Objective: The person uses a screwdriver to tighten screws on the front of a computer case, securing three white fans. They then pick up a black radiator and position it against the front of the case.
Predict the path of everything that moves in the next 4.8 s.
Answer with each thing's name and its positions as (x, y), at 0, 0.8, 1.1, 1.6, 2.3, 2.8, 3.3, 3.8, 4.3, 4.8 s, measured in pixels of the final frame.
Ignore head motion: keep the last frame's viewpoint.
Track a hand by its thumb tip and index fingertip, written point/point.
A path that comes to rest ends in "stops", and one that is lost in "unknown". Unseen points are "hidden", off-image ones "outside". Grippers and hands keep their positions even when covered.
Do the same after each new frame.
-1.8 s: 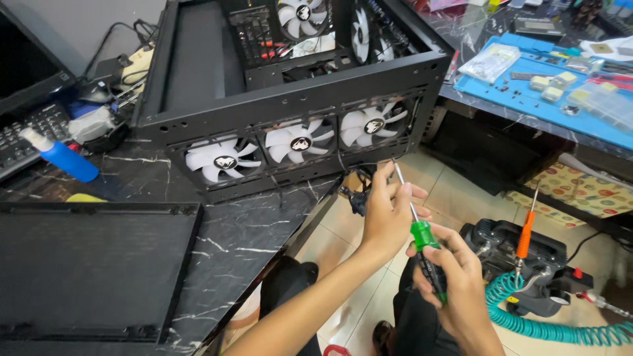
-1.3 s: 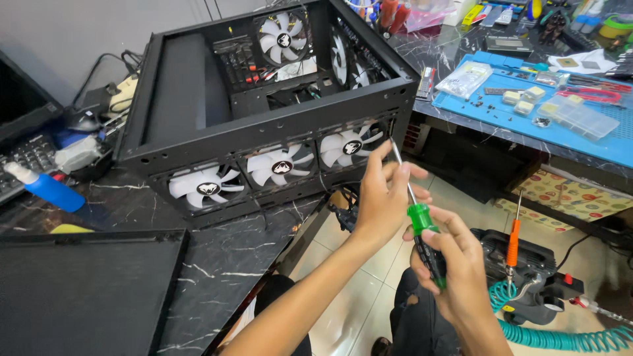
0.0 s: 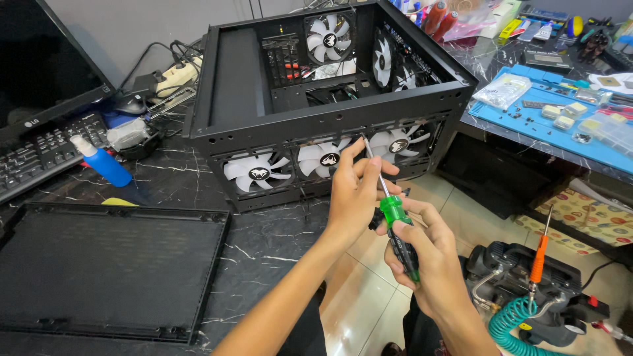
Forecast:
green and black screwdriver: (393, 211) (387, 208) (388, 205) (395, 200) (388, 197) (392, 202) (391, 201) (397, 201) (389, 201) (396, 202)
left hand: (375, 160)/(365, 139) (372, 156)/(367, 139) (374, 151)/(368, 140) (376, 148)/(366, 142) (372, 142)/(368, 140) (374, 157)/(387, 146) (377, 151)/(380, 156) (384, 157)/(393, 159) (388, 210)/(405, 184) (397, 193)/(411, 187)
right hand: (398, 224)/(393, 209) (389, 220)/(384, 204) (399, 211)/(380, 203) (418, 204)/(389, 214) (373, 256)/(401, 203) (421, 227)/(393, 281) (394, 237)/(411, 271) (388, 249)/(433, 255) (399, 231)/(397, 279) (409, 236)/(394, 280)

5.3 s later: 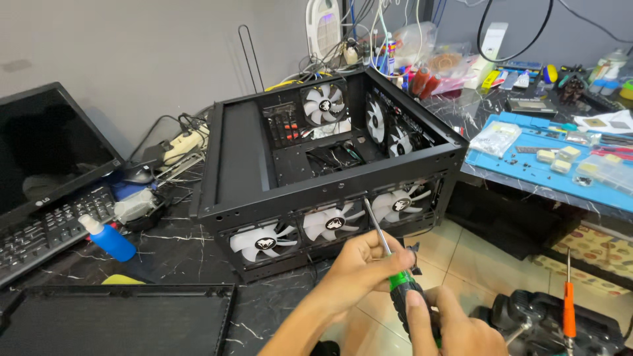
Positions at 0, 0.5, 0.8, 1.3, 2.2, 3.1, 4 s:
green and black screwdriver: (400, 278) (400, 269) (401, 263) (394, 271) (396, 253) (395, 250) (395, 247)
left hand: (412, 255)/(404, 257) (416, 246)/(401, 254) (398, 266)/(407, 236) (408, 245)/(385, 259) (394, 235)/(403, 241) (386, 238)/(407, 242) (391, 237)/(408, 240)
right hand: (415, 296)/(418, 317) (399, 295)/(420, 320) (392, 303)/(440, 290) (373, 316)/(421, 281) (410, 271)/(416, 294) (386, 287)/(420, 287) (398, 278)/(431, 301)

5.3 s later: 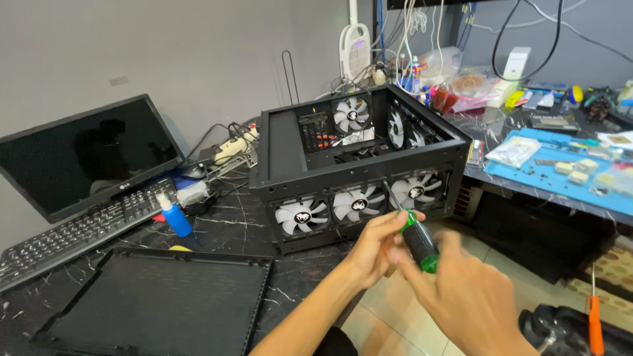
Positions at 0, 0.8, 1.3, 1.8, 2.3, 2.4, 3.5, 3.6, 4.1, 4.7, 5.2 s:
green and black screwdriver: (409, 221) (411, 221) (401, 230) (418, 231) (416, 227) (414, 226) (415, 225) (414, 224) (415, 229) (411, 222) (415, 224)
left hand: (408, 215)/(422, 219) (410, 214)/(424, 218) (406, 219)/(411, 231) (422, 220)/(428, 231) (418, 216)/(427, 226) (415, 217)/(427, 224) (422, 204)/(412, 228) (419, 208)/(414, 230) (427, 211)/(409, 231) (410, 215)/(423, 225) (420, 208)/(418, 223)
right hand: (393, 259)/(442, 257) (408, 257)/(448, 264) (393, 256)/(435, 275) (421, 259)/(458, 282) (419, 259)/(453, 272) (417, 261)/(449, 263) (401, 261)/(455, 262) (410, 255)/(450, 258) (416, 243)/(427, 277) (413, 254)/(446, 264) (418, 244)/(440, 278)

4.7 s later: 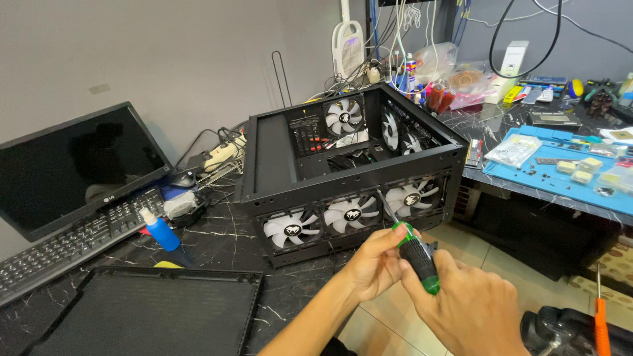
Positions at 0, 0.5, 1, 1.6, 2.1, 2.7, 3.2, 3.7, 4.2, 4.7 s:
green and black screwdriver: (405, 235) (410, 239) (417, 284) (364, 303) (285, 305) (267, 294) (264, 290) stops
left hand: (404, 228)/(418, 239) (414, 221)/(413, 236) (436, 292)/(424, 288) (374, 307)/(359, 303) (272, 319)/(266, 321) (274, 313)/(268, 316) (324, 289)/(320, 279) (330, 235)/(342, 179) (320, 279)/(307, 262) (318, 250)/(307, 275)
right hand: (408, 270)/(444, 280) (414, 260)/(438, 296) (416, 325)/(436, 333) (374, 341)/(382, 319) (296, 329)/(311, 311) (285, 303)/(287, 293) (345, 277)/(353, 263) (421, 193)/(459, 163) (413, 234)/(419, 235) (327, 290)/(325, 275)

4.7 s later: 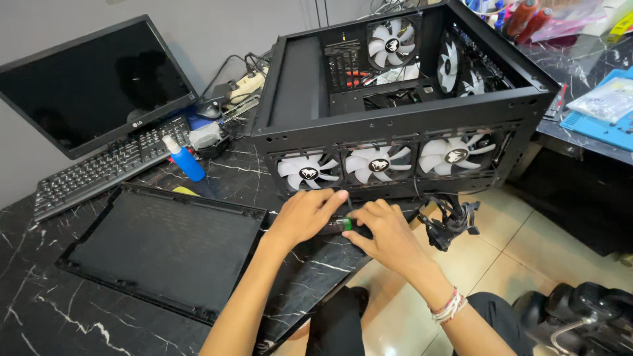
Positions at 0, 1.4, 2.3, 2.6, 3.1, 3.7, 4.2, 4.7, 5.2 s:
bundle of black fan cables: (450, 221) (445, 220) (448, 221) (446, 220) (447, 220) (459, 214) (468, 209) (466, 209) (451, 223)
left hand: (345, 194)/(331, 218) (350, 216)/(353, 215) (346, 204)/(339, 206) (350, 208)/(346, 201) (347, 201)/(342, 200) (349, 200)/(341, 204) (353, 199)/(345, 204) (349, 194)/(345, 200) (348, 194)/(342, 201)
right hand: (351, 235)/(350, 220) (360, 212)/(359, 207) (356, 203)/(355, 196) (357, 204)/(354, 203) (363, 202)/(363, 198) (415, 191)/(419, 193) (418, 194)/(419, 197) (412, 183)/(414, 186) (416, 182)/(416, 190)

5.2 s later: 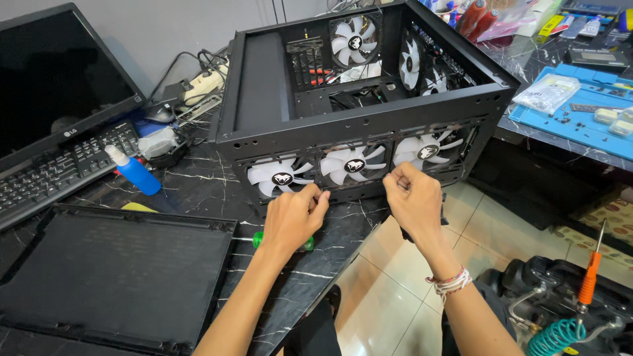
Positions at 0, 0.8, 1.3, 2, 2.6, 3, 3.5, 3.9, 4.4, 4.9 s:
bundle of black fan cables: (423, 217) (412, 204) (411, 210) (417, 209) (415, 210) (417, 211) (409, 212) (418, 216) (414, 221) (415, 222)
left hand: (325, 197)/(319, 204) (327, 205)/(319, 209) (325, 205)/(315, 210) (324, 205)/(315, 209) (324, 206)/(315, 210) (322, 206)/(312, 214) (323, 203)/(312, 212) (336, 204)/(323, 211) (391, 210)/(374, 212) (402, 199)/(380, 203)
right hand: (392, 180)/(392, 188) (392, 192)/(395, 187) (398, 194)/(401, 191) (387, 195)/(394, 196) (395, 193)/(398, 192) (396, 194)/(400, 190) (402, 192)/(403, 192) (437, 191)/(452, 185) (408, 184)/(415, 188) (417, 203)/(419, 212)

